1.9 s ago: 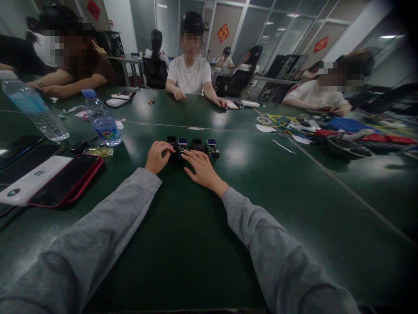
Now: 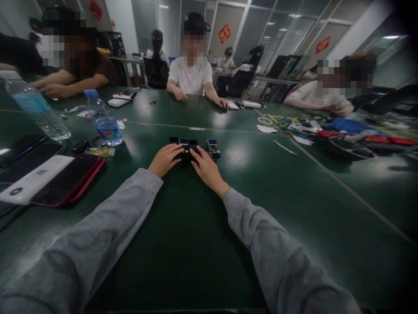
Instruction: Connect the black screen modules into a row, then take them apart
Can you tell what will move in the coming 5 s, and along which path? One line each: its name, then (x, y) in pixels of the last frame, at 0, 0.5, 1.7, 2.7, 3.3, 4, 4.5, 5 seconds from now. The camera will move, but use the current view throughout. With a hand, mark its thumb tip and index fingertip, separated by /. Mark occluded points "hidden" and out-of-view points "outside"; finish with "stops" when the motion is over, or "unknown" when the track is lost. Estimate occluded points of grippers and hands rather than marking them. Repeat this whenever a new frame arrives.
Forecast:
circuit board with screen: (214, 148) (212, 149) (204, 149) (204, 149) (204, 149) (218, 156) (276, 188) (403, 257)
left hand: (180, 160)/(185, 149) (162, 142)/(162, 140) (168, 147)/(168, 144) (168, 147)/(167, 144) (169, 147)/(166, 147) (167, 146)/(163, 146) (166, 148)/(158, 152) (166, 148)/(158, 153)
right hand: (194, 162)/(190, 150) (218, 150)/(218, 143) (206, 153)/(205, 145) (205, 154)/(204, 147) (204, 154)/(203, 152) (217, 161)/(222, 158) unknown

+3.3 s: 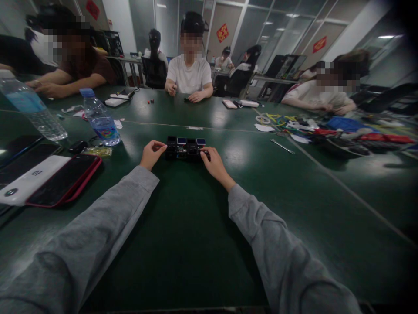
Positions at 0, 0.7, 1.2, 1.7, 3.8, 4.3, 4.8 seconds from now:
black module casing: (191, 149) (191, 149) (191, 149) (191, 149) hidden hidden (313, 217)
circuit board with screen: (202, 148) (216, 155) (272, 185) (396, 252) (396, 252) hidden hidden
left hand: (167, 146)/(164, 146) (164, 145)/(161, 145) (164, 147)/(156, 152) stops
right hand: (202, 153)/(201, 151) (215, 160)/(220, 156) unknown

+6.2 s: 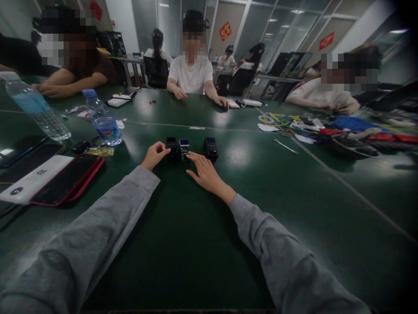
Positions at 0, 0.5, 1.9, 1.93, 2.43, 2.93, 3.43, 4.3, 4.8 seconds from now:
circuit board with screen: (185, 149) (191, 155) (192, 158) (192, 158) (189, 160) (189, 161) (190, 161) (275, 199) (385, 249)
left hand: (170, 150)/(164, 151) (170, 152)/(169, 144) (171, 156)/(176, 146) (171, 156)/(176, 146) (170, 156)/(175, 147) (170, 155)/(175, 146) (167, 153)/(171, 144) (168, 154)/(172, 145) (163, 156)/(168, 142)
right hand: (188, 170)/(186, 156) (190, 170)/(190, 156) (195, 170)/(193, 162) (195, 170)/(193, 162) (195, 172)/(192, 164) (192, 171)/(192, 164) (192, 170)/(193, 157) unknown

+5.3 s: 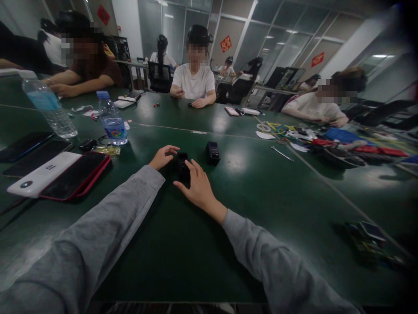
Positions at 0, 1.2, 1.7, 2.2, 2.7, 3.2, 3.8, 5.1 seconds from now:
black module casing: (183, 167) hidden hidden (329, 236) (196, 171) (192, 153) (190, 151) (184, 151)
left hand: (171, 159)/(178, 150) (172, 159)/(179, 158) (172, 158)/(179, 158) (172, 159)/(179, 158) (175, 155)/(179, 151) (191, 167)/(196, 159) (189, 164)/(194, 158) (189, 163)/(184, 157)

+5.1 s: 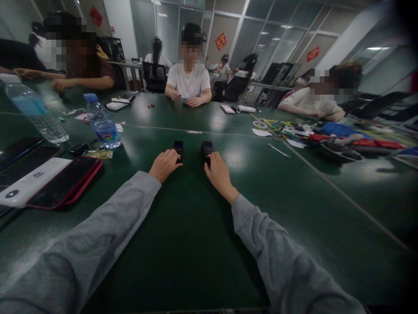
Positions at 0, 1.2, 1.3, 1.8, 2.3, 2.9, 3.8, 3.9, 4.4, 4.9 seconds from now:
black module casing: (178, 152) (180, 152) (182, 153) (177, 151) (171, 149) (174, 150) (177, 151) (176, 152) (182, 155) (186, 158)
black module casing: (208, 153) (200, 155) (199, 155) (203, 154) (214, 154) (210, 154) (206, 155) (206, 155) (202, 156) (198, 159)
left hand: (183, 165)/(178, 159) (186, 166)/(179, 160) (187, 167)/(180, 161) (185, 164)/(179, 158) (179, 159)/(173, 147) (181, 162)/(179, 146) (185, 165)/(182, 149) (185, 165)/(182, 149) (187, 169)/(188, 152) (188, 174)/(192, 158)
right hand: (208, 163)/(206, 158) (201, 165)/(201, 161) (200, 165)/(201, 161) (204, 163)/(204, 160) (212, 162)/(215, 153) (208, 161)/(211, 150) (203, 164)/(208, 149) (203, 164)/(208, 149) (199, 167)/(204, 150) (198, 171)/(198, 154)

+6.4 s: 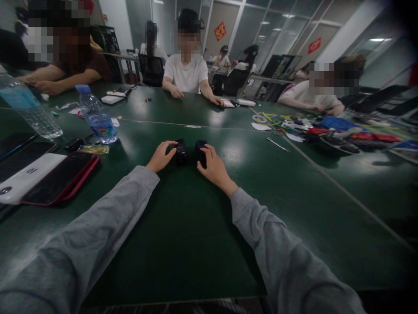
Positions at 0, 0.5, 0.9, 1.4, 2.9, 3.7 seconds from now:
black module casing: (181, 153) (180, 153) (179, 153) (180, 154) (180, 150) (163, 148)
black module casing: (201, 153) (207, 152) (207, 151) (209, 150) (208, 151) (212, 142)
left hand: (175, 149)/(176, 144) (177, 147)/(176, 147) (184, 156)/(177, 146) (187, 163)/(180, 143) (190, 163)/(187, 145) (170, 154)/(166, 138)
right hand: (200, 162)/(201, 149) (205, 159)/(206, 146) (209, 158)/(209, 145) (191, 165)/(189, 151) (208, 157)/(213, 145) (208, 152)/(216, 136)

